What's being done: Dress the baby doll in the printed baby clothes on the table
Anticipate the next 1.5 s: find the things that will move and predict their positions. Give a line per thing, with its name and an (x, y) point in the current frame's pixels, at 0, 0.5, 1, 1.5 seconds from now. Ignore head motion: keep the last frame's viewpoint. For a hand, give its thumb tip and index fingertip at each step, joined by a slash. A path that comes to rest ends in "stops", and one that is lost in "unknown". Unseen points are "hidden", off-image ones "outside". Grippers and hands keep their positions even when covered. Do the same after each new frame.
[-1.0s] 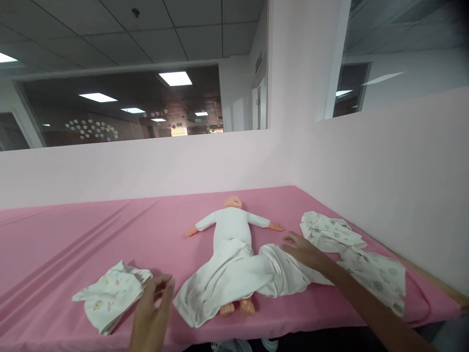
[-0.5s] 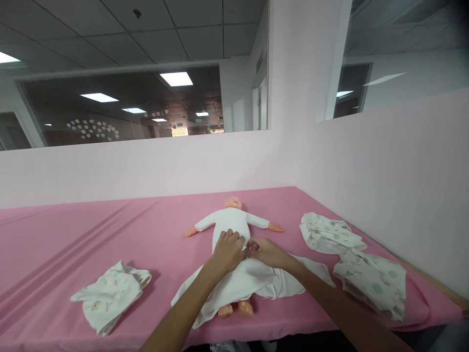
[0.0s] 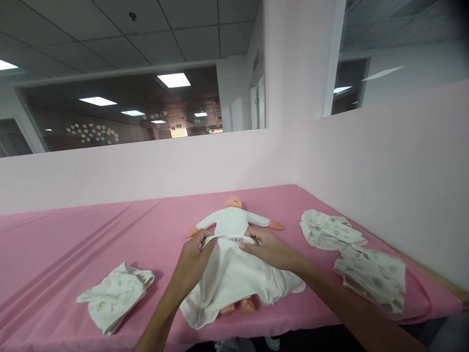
white printed long-sleeved baby top: (234, 274) (232, 280) (222, 295) (211, 302)
left hand: (214, 237)/(217, 243) (226, 249)/(230, 257) (193, 249)/(191, 265) (157, 252)/(164, 249)
right hand: (241, 245)/(249, 249) (234, 250)/(239, 255) (268, 252)/(264, 258) (277, 252)/(286, 261)

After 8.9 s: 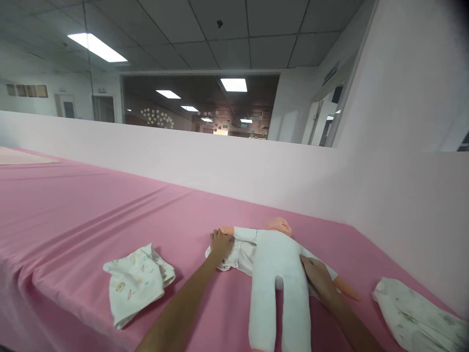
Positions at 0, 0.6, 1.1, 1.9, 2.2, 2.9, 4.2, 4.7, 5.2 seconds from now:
baby doll with white cloth body: (278, 259) (279, 256) (280, 254) (274, 257) (274, 257) (311, 251) (309, 250) (311, 248) (305, 248)
white printed long-sleeved baby top: (243, 256) (235, 253) (237, 253) (244, 231) (241, 236) (248, 233) (311, 275) (304, 275) (317, 274)
left hand: (231, 236)/(230, 233) (228, 222)/(227, 225) (242, 216)/(241, 222) (250, 250)/(248, 246) (245, 260)/(239, 253) (293, 234)/(294, 233) (334, 260)/(327, 251) (344, 253)/(332, 245) (338, 256)/(322, 253)
right hand: (302, 253)/(300, 265) (244, 230)/(244, 224) (244, 230)/(246, 230) (254, 217)/(251, 215) (255, 224)/(252, 225) (339, 291)/(342, 301) (335, 255)/(331, 245) (311, 253)/(314, 252) (338, 248)/(336, 251)

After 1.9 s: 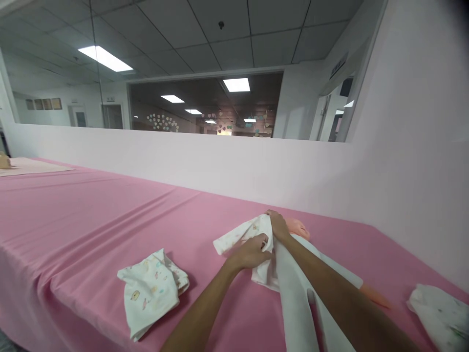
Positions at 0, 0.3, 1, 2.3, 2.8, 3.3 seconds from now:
baby doll with white cloth body: (295, 264) (295, 263) (340, 259) (337, 257) (340, 254) (331, 255)
white printed long-sleeved baby top: (258, 235) (255, 240) (262, 237) (334, 282) (325, 282) (341, 280)
left hand: (267, 255)/(264, 252) (262, 266)/(256, 260) (312, 237)/(313, 236) (361, 266)/(352, 255) (373, 258)/(356, 248) (365, 261)/(346, 258)
right hand: (267, 219)/(263, 217) (269, 227)/(265, 228) (369, 300)/(374, 312) (360, 260)/(354, 248) (332, 257)/(334, 256) (363, 251)/(360, 255)

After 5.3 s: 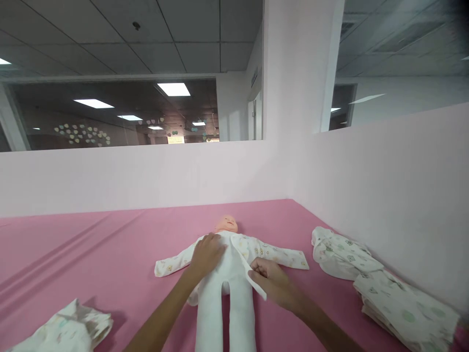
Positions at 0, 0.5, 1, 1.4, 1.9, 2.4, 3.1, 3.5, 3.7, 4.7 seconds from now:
white printed long-sleeved baby top: (249, 252) (248, 251) (248, 250) (241, 258) (232, 267) (234, 265) (232, 269) stops
left hand: (224, 245)/(223, 245) (198, 274)/(201, 262) (204, 276)/(201, 280) (213, 251)/(204, 258) (221, 242)/(220, 243) (219, 236)/(219, 238) stops
right hand: (252, 276)/(260, 280) (243, 274)/(248, 277) (243, 276)/(246, 276) (243, 251)/(245, 255) (230, 237)/(232, 236) (235, 227)/(230, 232) (229, 231)/(225, 236) (230, 232)/(225, 236) (228, 232)/(224, 238) (226, 235)/(222, 240)

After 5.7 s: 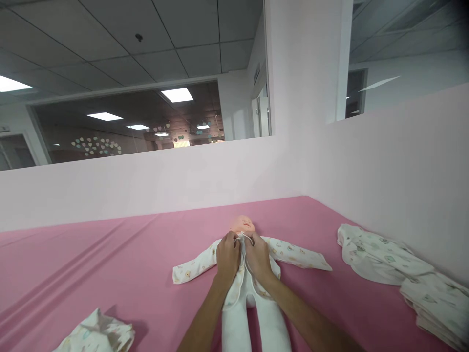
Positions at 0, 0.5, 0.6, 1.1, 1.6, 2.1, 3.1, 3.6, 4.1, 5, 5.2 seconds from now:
white printed long-sleeved baby top: (243, 270) (245, 270) (245, 270) (245, 273) (241, 272) (240, 274) (246, 251) (244, 250) (253, 261) (243, 246) (243, 244)
left hand: (235, 241)/(238, 242) (237, 240)/(240, 241) (236, 240)/(240, 241) (237, 241)/(240, 243) (234, 241)/(234, 235) (235, 241)/(235, 239) (232, 259)/(237, 256) (228, 259)/(232, 254) (230, 248)/(236, 243) stops
right hand: (248, 239)/(242, 239) (246, 237)/(242, 241) (247, 237)/(243, 241) (244, 243)/(237, 243) (244, 248)/(234, 252) (244, 247)/(239, 245) (255, 248)/(250, 253) (256, 256)/(251, 250) unknown

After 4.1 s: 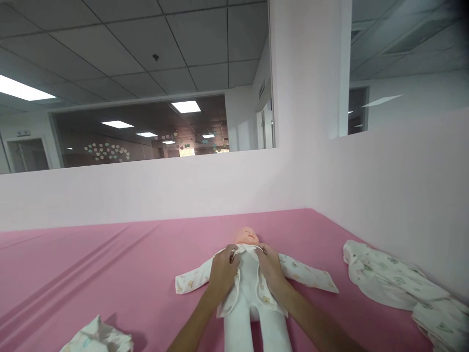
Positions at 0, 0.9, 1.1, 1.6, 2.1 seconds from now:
white printed long-sleeved baby top: (257, 274) (247, 257) (247, 256) (247, 256) (246, 259)
left hand: (234, 258)/(239, 253) (238, 260)/(241, 258) (236, 260)/(240, 254) (238, 261)/(243, 256) (239, 267)/(242, 270)

